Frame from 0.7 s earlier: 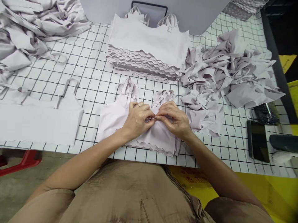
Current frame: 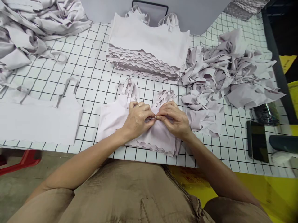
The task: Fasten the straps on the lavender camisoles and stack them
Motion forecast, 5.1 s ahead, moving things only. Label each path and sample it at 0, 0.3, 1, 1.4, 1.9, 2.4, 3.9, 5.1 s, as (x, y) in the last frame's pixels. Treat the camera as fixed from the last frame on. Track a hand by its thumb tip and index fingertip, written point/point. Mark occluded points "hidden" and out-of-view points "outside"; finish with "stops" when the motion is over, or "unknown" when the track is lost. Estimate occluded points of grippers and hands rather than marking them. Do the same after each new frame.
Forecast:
left hand: (154, 116)/(153, 120) (155, 117)/(153, 120) (154, 116)/(154, 121) (156, 117)/(154, 120) (155, 119)/(154, 116) (136, 135)/(137, 115) outside/(277, 176) unknown
right hand: (158, 115)/(157, 119) (158, 114)/(156, 119) (161, 115)/(160, 121) (158, 115)/(162, 124) (170, 83)/(184, 92) (145, 144)/(155, 120) outside unknown

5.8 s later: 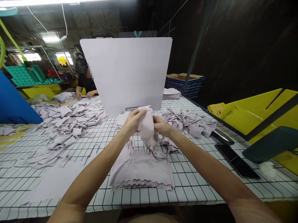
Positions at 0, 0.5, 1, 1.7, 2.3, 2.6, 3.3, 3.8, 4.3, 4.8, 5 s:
lavender camisole: (148, 129) (144, 132) (149, 134) (149, 130) (147, 124) (145, 119) (133, 126) (144, 126) (146, 116) (140, 129) (137, 129)
left hand: (148, 109)/(147, 111) (140, 112)/(141, 113) (139, 116)/(143, 120) (147, 121)/(144, 121) (144, 117)/(142, 123) (138, 112)/(140, 114) (122, 110)/(121, 115) (143, 105)/(141, 111) (124, 102)/(120, 102) (121, 122)/(118, 124) (130, 117)/(126, 122)
right hand: (145, 128)/(144, 123) (141, 128)/(139, 125) (145, 121)/(141, 116) (147, 117)/(142, 109) (149, 115)/(146, 104) (149, 112)/(146, 99) (143, 113)/(144, 115) (140, 114)/(139, 109) (170, 103)/(171, 105) (167, 118)/(170, 117) (157, 133)/(156, 127)

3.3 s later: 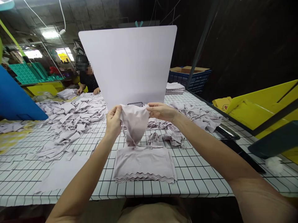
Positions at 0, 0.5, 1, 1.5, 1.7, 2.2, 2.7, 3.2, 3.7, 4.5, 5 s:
lavender camisole: (136, 122) (147, 121) (149, 111) (142, 124) (140, 124) (134, 125) (141, 110) (139, 108) (143, 152) (144, 158) (143, 157)
left hand: (124, 105)/(124, 111) (145, 100)/(144, 107) (126, 97)/(122, 97) (123, 118)/(120, 119) (132, 112)/(129, 117) (118, 107)/(115, 110) (117, 110)/(111, 111) (113, 107)/(113, 107) (116, 160)/(122, 162) (121, 170)/(126, 167) (127, 153)/(131, 150)
right hand: (146, 108)/(147, 110) (143, 109)/(142, 104) (174, 98)/(175, 99) (171, 113)/(174, 112) (161, 129)/(159, 122) (155, 129)/(162, 129) (165, 96)/(168, 99) (165, 109)/(164, 108) (170, 157)/(167, 161) (172, 165)/(169, 168) (154, 143)/(150, 144)

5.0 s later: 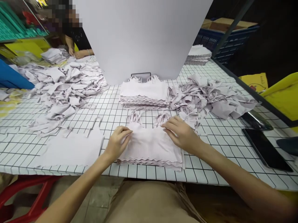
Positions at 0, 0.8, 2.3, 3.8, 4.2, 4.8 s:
lavender camisole: (149, 144) (151, 146) (149, 150) (144, 145) stops
left hand: (130, 138)/(134, 135) (138, 133)/(140, 132) (142, 138)/(144, 135) (132, 137)/(131, 137) stops
right hand: (164, 130)/(159, 131) (139, 124)/(144, 120) (136, 125)/(143, 128) (133, 130)/(133, 132) (131, 133)/(130, 136) (129, 135)/(130, 136)

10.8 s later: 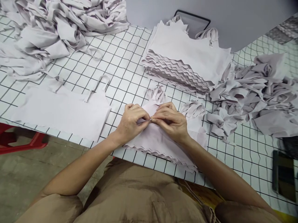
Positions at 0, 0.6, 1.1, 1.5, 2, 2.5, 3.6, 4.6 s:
lavender camisole: (162, 141) (162, 140) (162, 140) (162, 140) (162, 140) (162, 141) (169, 138) (176, 143)
left hand: (148, 118)/(147, 123) (147, 118)/(148, 124) (146, 119)/(150, 126) (147, 120)/(151, 127) (147, 121)/(151, 126) (150, 121)/(151, 124) (148, 135)/(159, 118) (227, 109)/(232, 96)
right hand: (152, 118)/(150, 121) (152, 120)/(150, 121) (157, 124)/(154, 125) (156, 124)/(154, 125) (157, 123)/(154, 125) (157, 120)/(154, 126) (159, 145)/(167, 120) (218, 103)/(219, 105)

